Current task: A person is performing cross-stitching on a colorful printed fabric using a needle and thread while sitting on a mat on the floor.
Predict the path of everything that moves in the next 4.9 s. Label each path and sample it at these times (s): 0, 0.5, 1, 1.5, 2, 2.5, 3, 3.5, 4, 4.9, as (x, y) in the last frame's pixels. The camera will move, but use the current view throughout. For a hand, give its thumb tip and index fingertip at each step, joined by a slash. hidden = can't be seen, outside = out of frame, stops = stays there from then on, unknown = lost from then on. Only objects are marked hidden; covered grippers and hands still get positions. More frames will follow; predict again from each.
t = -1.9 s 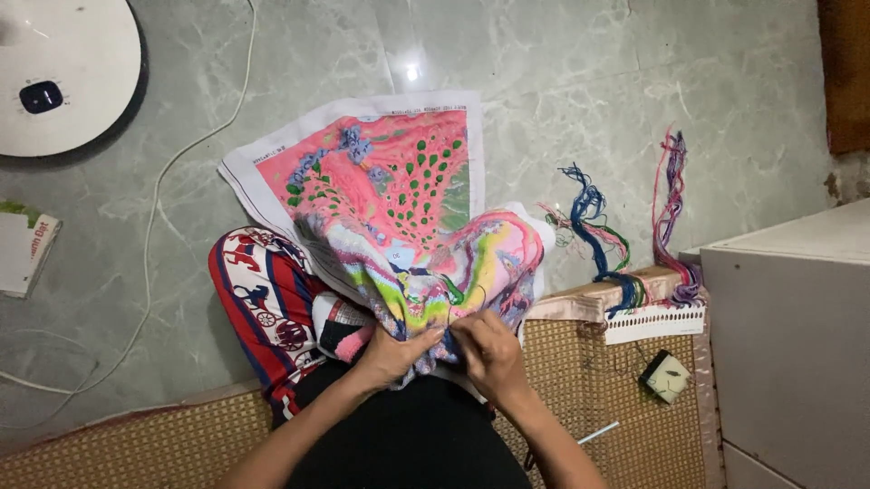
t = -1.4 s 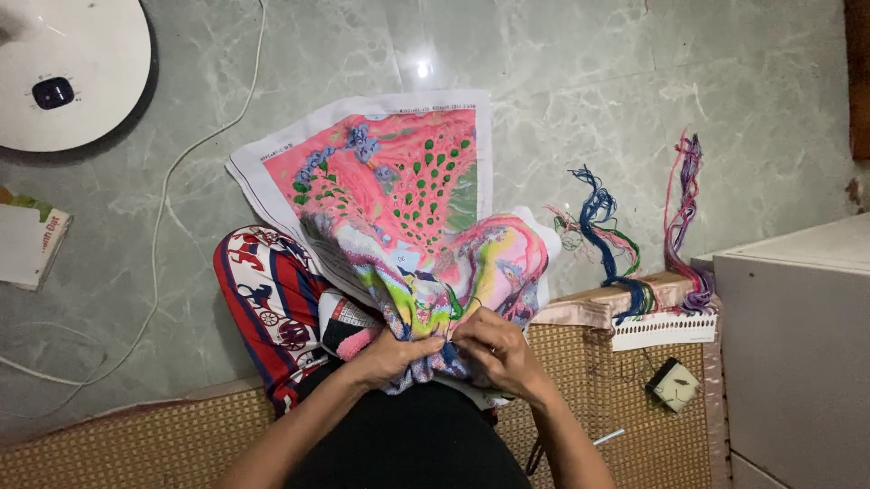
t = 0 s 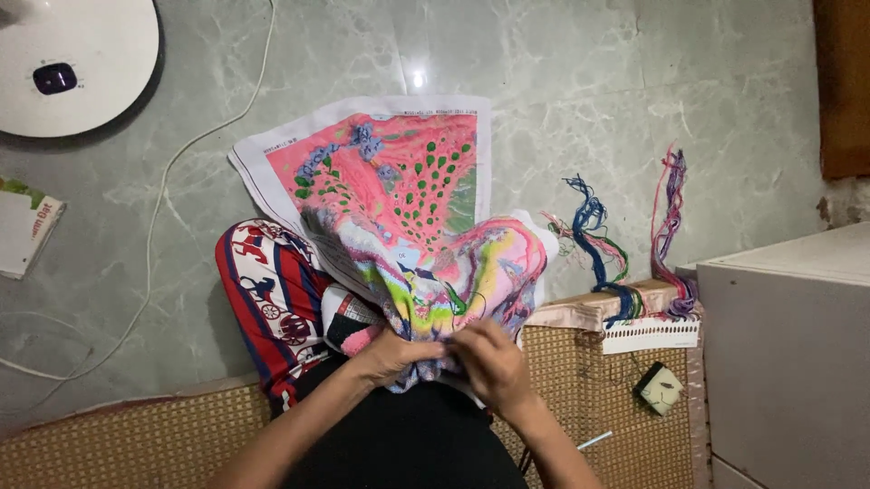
needle with blue thread: (449, 341) (446, 389) (455, 361) (462, 339) (458, 338) (456, 339) (457, 336) (456, 336) (458, 336) (439, 335)
right hand: (456, 346)/(454, 332) (444, 393)/(448, 391) unknown

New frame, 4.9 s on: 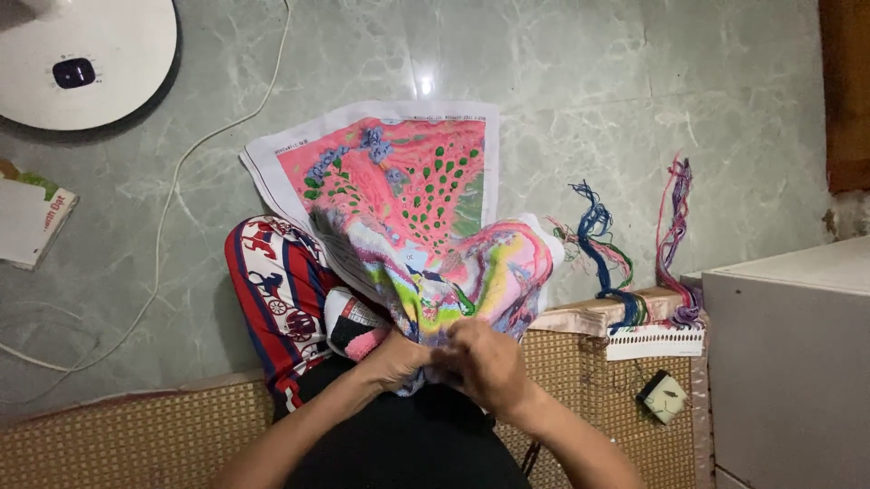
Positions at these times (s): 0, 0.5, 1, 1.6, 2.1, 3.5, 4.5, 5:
needle with blue thread: (447, 334) (540, 270) (464, 341) (459, 342) (461, 340) (455, 345) (447, 346) (486, 453)
left hand: (458, 357)/(459, 324) (461, 351)/(454, 327) (445, 353)/(450, 329) (446, 353)/(452, 317) (447, 351)/(448, 324) (440, 352)/(444, 333) stops
right hand: (439, 347)/(452, 337) (583, 271)/(577, 267) (476, 352)/(466, 340) (468, 353)/(463, 338) (473, 349)/(467, 338) (461, 351)/(461, 351) (443, 357)/(448, 349) (522, 469)/(511, 484)

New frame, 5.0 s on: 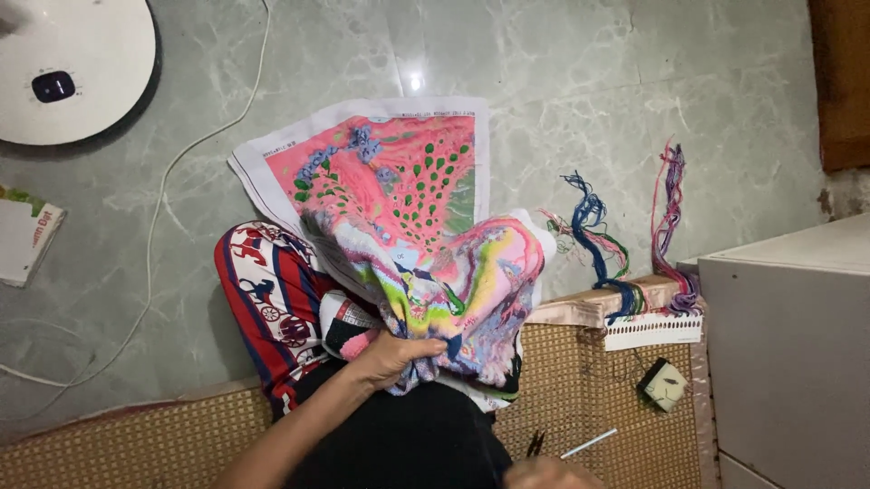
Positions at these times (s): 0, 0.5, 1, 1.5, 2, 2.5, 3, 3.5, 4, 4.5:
needle with blue thread: (489, 448) (463, 343) (459, 340) (459, 339) (461, 337) (458, 336) (466, 336) (443, 341) (399, 420) (467, 389)
left hand: (440, 352)/(448, 330) (440, 356)/(447, 329) (440, 356)/(448, 325) (441, 354)/(446, 325) (442, 345)/(448, 330) (443, 344)/(453, 329) (445, 351)/(452, 327) (450, 361)/(455, 325) (441, 339)/(448, 333) (442, 331)/(447, 318)
right hand: (527, 464)/(516, 479) (474, 355)/(464, 341) (467, 352)/(460, 337) (468, 350)/(462, 333) (466, 344)/(463, 336) (464, 345)/(460, 338) (472, 345)/(466, 333) (445, 354)/(450, 334) (397, 484)/(397, 479) (531, 392)/(525, 392)

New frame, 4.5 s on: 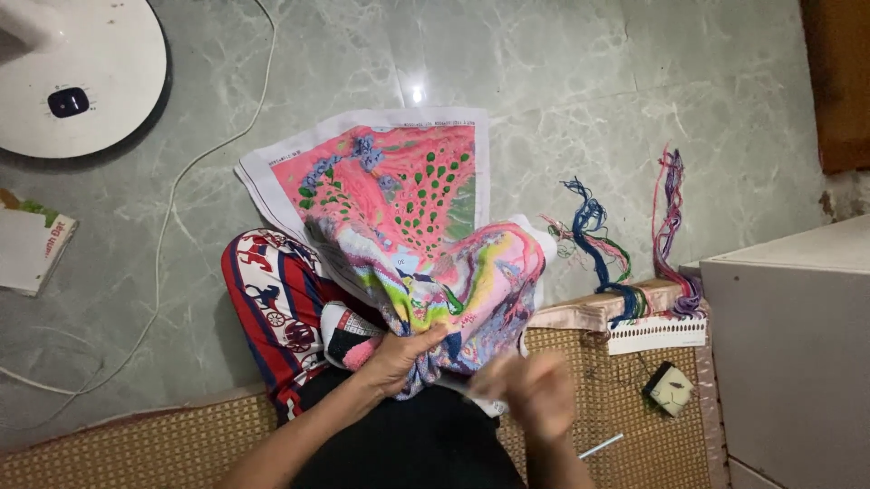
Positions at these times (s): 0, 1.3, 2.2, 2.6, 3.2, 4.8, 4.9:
needle with blue thread: (465, 390) (453, 344) (454, 339) (456, 340) (452, 345) hidden (456, 458)
left hand: (441, 335)/(446, 322) (439, 352)/(447, 332) (442, 349)/(440, 326) (438, 347)/(439, 328) (438, 348)/(444, 333) (439, 361)/(447, 334) (436, 359)/(444, 338)
right hand: (528, 391)/(522, 392) (463, 357)/(457, 343) (453, 350)/(456, 333) (460, 347)/(457, 344) (458, 350)/(456, 349) unknown

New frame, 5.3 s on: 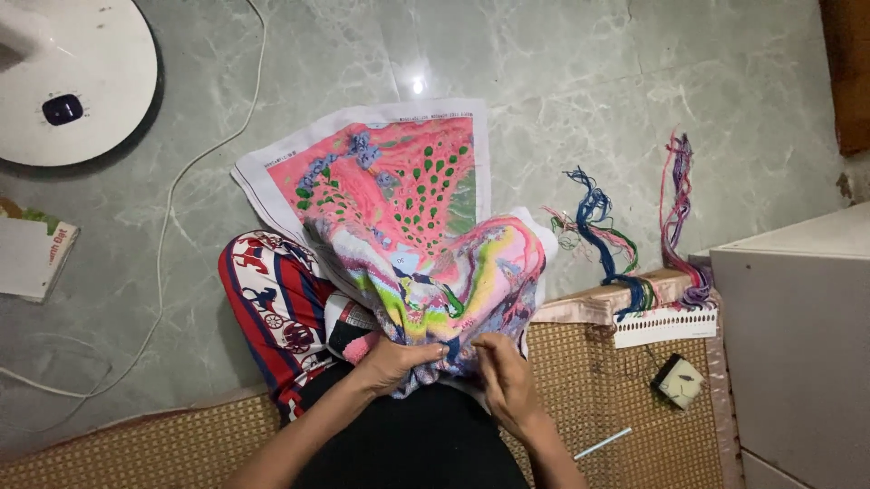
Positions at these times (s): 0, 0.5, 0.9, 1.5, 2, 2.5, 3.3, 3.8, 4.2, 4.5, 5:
needle with blue thread: (472, 344) (455, 343) (454, 341) (456, 336) (459, 340) (463, 343) (459, 343) (437, 341) (369, 397) (372, 392) (511, 297)
left hand: (440, 357)/(446, 337) (443, 356)/(446, 323) (443, 353)/(446, 323) (443, 349)/(438, 317) (442, 348)/(450, 332) (445, 353)/(451, 331) (444, 363)/(449, 323) (449, 361)/(450, 333) (451, 362)/(452, 336) (446, 363)/(450, 346) (445, 354)/(450, 327)
right hand: (481, 356)/(471, 344) (465, 354)/(458, 340) (468, 353)/(459, 339) (465, 343)/(461, 333) (466, 349)/(459, 337) (469, 351)/(469, 347) (463, 345)/(462, 342) (444, 350)/(440, 333) (370, 437)/(365, 442) (380, 435)/(378, 439) (539, 302)/(539, 293)

